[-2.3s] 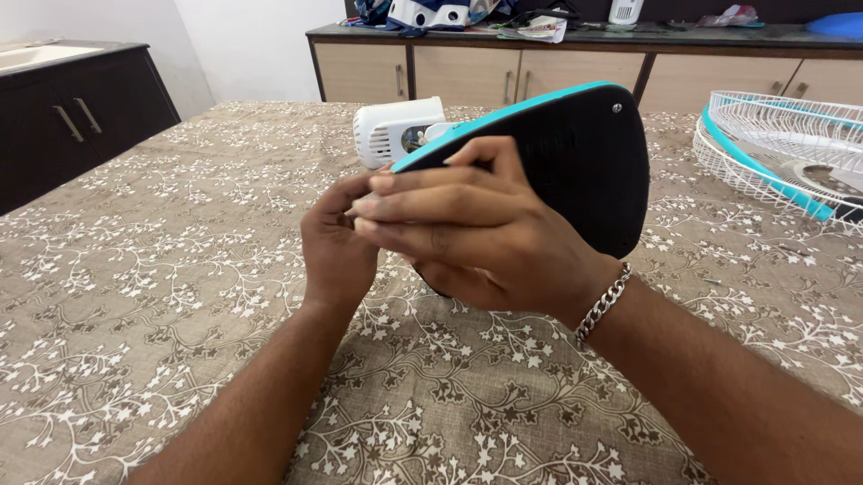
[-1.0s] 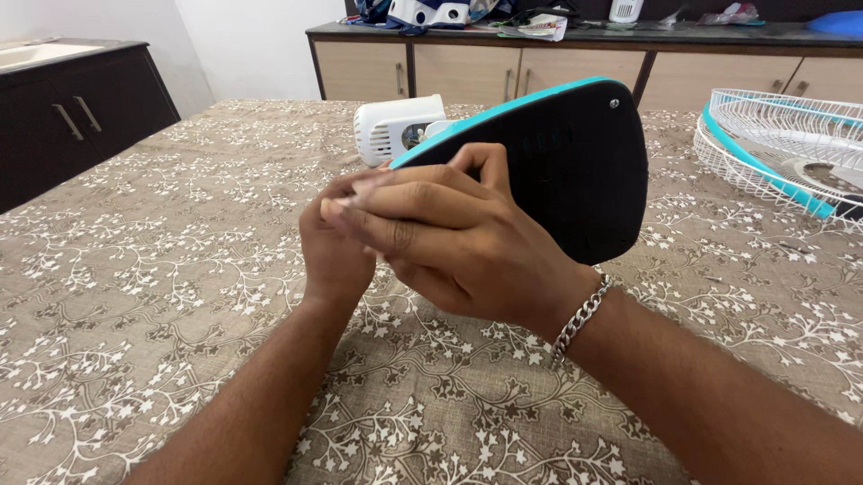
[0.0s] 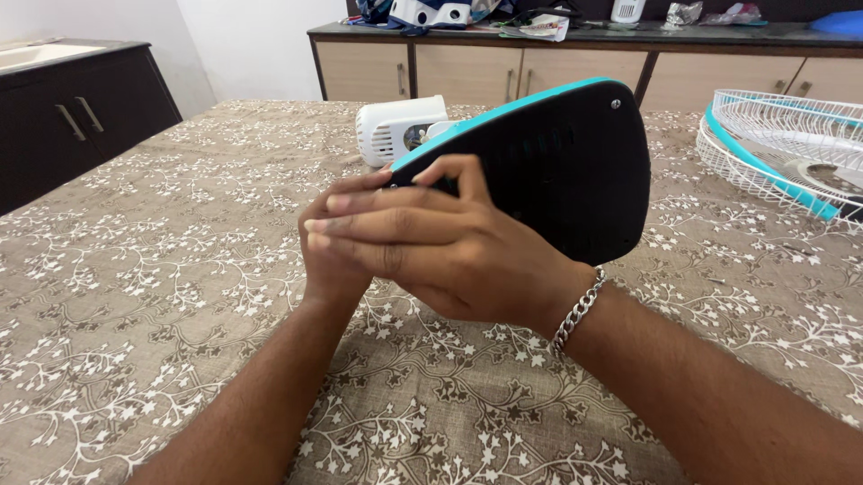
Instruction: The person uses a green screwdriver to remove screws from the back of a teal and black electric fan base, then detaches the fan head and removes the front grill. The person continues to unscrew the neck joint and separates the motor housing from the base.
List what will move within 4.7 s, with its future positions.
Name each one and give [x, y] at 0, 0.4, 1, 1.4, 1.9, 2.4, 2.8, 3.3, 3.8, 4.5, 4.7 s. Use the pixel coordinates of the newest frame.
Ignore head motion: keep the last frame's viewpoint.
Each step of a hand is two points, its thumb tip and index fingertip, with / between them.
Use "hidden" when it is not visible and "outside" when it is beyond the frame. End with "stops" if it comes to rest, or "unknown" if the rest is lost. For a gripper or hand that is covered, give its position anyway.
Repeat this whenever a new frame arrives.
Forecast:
green screwdriver: hidden [398, 205] [395, 201] [400, 225] [393, 198] [394, 205] [392, 203] [391, 201] [390, 199] [386, 207] [386, 208]
right hand: [373, 261]/[337, 267] [388, 276]/[363, 272] [387, 258]/[356, 255] [382, 269]/[344, 265] [378, 283]/[333, 273] [388, 265]/[357, 281] [383, 236]/[353, 245] [375, 255]/[349, 265] [380, 255]/[346, 273] [369, 271]/[340, 296] [372, 261]/[352, 273]

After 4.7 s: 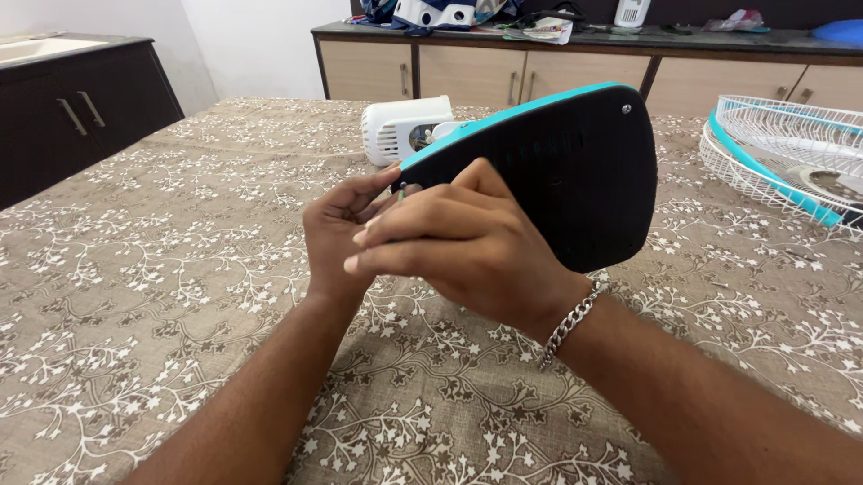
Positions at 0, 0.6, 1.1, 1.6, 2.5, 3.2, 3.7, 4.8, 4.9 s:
teal and black table fan body: [529, 186] [526, 189] [528, 184] [527, 185] [528, 187] [552, 162] [503, 183] [540, 200] [544, 198]
green screwdriver: [394, 210] [394, 212] [399, 240] [395, 199] [379, 236] [416, 217] [523, 188] [755, 274] [755, 265]
left hand: [399, 196]/[395, 177] [398, 195]/[395, 180] [393, 197]/[391, 177] [395, 195]/[392, 173] [401, 195]/[395, 175] [396, 196]/[393, 178] [393, 184]/[393, 171] [636, 153]/[607, 96] [639, 155]/[610, 96]
right hand: [380, 264]/[360, 275] [383, 288]/[359, 303] [392, 271]/[354, 270] [396, 269]/[349, 285] [372, 303]/[358, 311] [391, 249]/[426, 231] [542, 94]/[527, 85] [734, 301]/[723, 296] [718, 296]/[710, 289]

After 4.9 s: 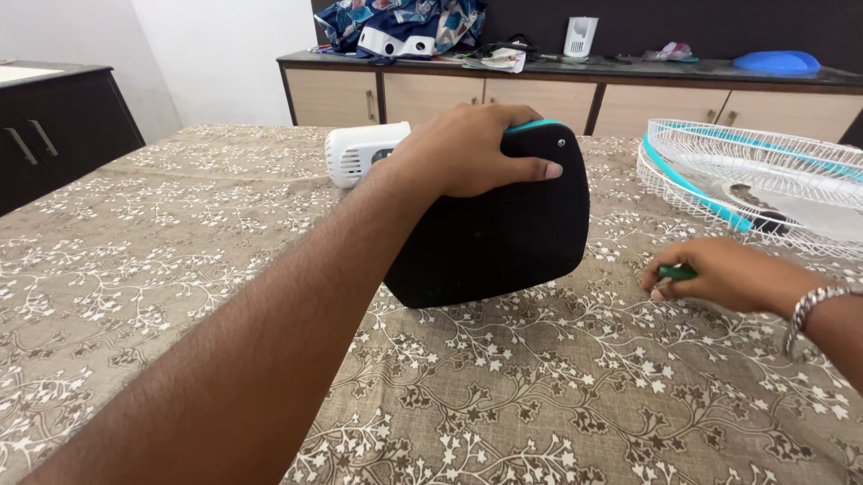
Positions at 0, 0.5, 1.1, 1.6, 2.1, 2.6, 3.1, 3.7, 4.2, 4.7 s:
teal and black table fan body: [481, 217] [482, 216] [462, 164] [461, 166] [456, 195] [449, 147] [437, 134] [435, 148] stops
green screwdriver: [677, 272] [692, 269] [635, 237] [552, 272] [533, 270] [525, 236] [621, 167] [610, 189] [597, 220] [598, 215]
small silver screw: hidden hidden hidden hidden hidden hidden hidden [571, 157] [559, 188] [560, 182]
left hand: [556, 179]/[535, 127] [551, 169]/[533, 114] [511, 101]/[487, 53] [502, 75]/[470, 49] [311, 148]/[310, 165] [436, 230]/[438, 231] [450, 202]/[457, 185] [478, 217]/[474, 207] [470, 215]/[470, 216] [478, 222]/[470, 216]
right hand: [647, 302]/[643, 295] [675, 308]/[686, 305] [608, 255]/[607, 263] [557, 221]/[557, 225] [533, 228]/[535, 233] [525, 192]/[534, 196] [603, 122]/[602, 122] [582, 159]/[579, 161] [566, 196]/[563, 196] [566, 188]/[562, 190]

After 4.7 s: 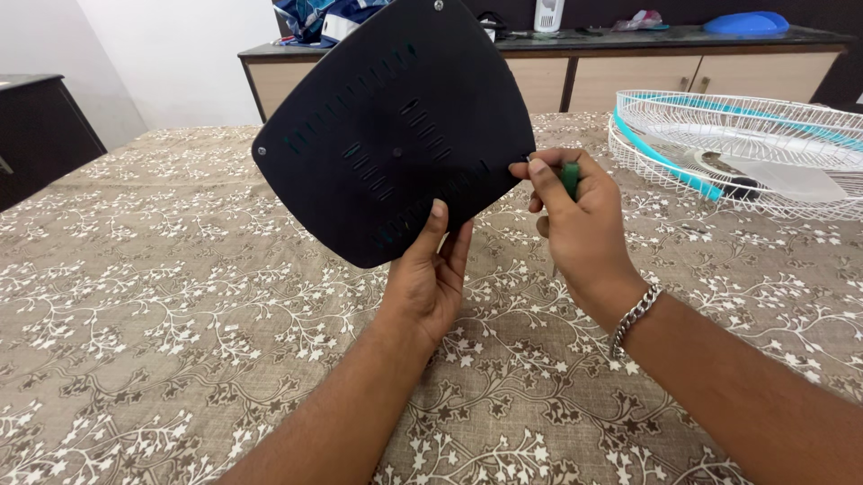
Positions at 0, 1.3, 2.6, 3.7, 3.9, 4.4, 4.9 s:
teal and black table fan body: [396, 139] [391, 131] [369, 132] stops
green screwdriver: [568, 191] [567, 179] [558, 175] [543, 191] stops
small silver screw: [526, 160] hidden [504, 158] [501, 158] [501, 158] hidden hidden
right hand: [533, 166]/[529, 168] [528, 163]/[529, 158] [531, 175]/[549, 156] [512, 190]/[531, 173] [513, 192]/[533, 171] [509, 193]/[527, 171] [508, 194]/[522, 167]

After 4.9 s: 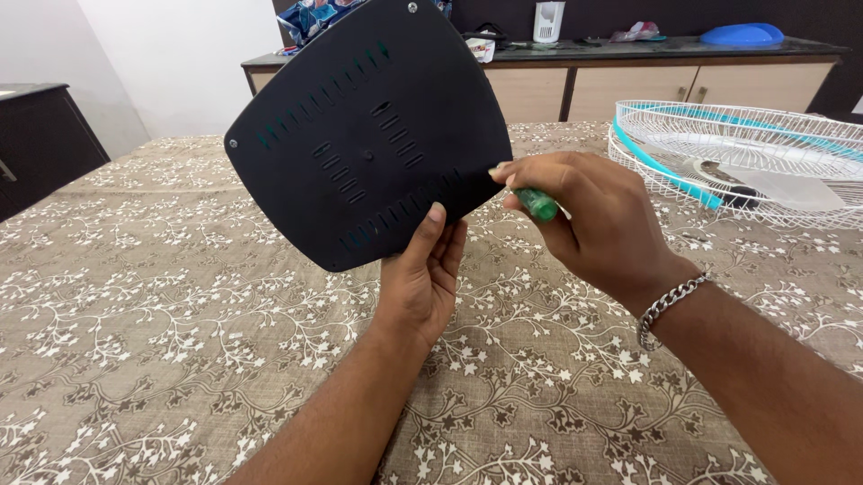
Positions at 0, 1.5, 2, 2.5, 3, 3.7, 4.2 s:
green screwdriver: [533, 201] hidden [520, 175] hidden hidden hidden hidden
right hand: [505, 203]/[518, 176] [494, 220]/[484, 177] [507, 215]/[496, 189] [516, 194]/[494, 180] [488, 214]/[470, 197] [514, 199]/[501, 179] [527, 187]/[507, 171]

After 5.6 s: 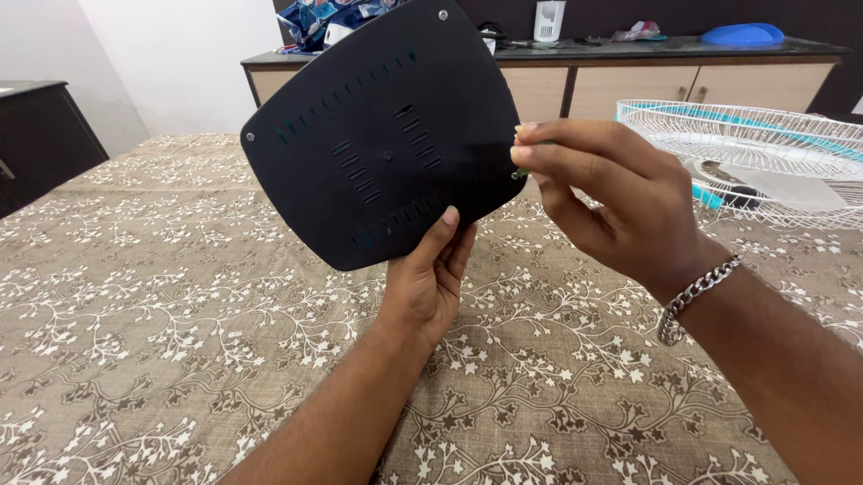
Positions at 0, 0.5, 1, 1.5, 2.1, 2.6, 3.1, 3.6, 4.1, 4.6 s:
teal and black table fan body: [387, 140] [384, 141] [386, 142] [384, 140] [381, 141] [380, 141] [383, 140] [384, 143] [338, 144] [125, 188]
green screwdriver: [529, 167] hidden hidden hidden hidden [538, 166] [536, 171] [534, 175] [606, 130] [544, 192]
small silver screw: [514, 175] hidden hidden hidden hidden [511, 175] [512, 177] [512, 178] [459, 192] hidden
left hand: [454, 215]/[443, 198] [452, 214]/[440, 196] [453, 214]/[439, 196] [454, 215]/[439, 197] [450, 214]/[438, 197] [451, 213]/[439, 200] [452, 215]/[437, 198] [451, 215]/[439, 199] [308, 211]/[357, 183] [122, 290]/[163, 222]
right hand: [542, 173]/[529, 157] [494, 205]/[500, 176] [505, 207]/[497, 193] [523, 193]/[515, 173] [506, 214]/[510, 185] [527, 179]/[533, 150] [529, 187]/[508, 168] [512, 192]/[520, 165] [575, 132]/[582, 121] [516, 203]/[523, 195]

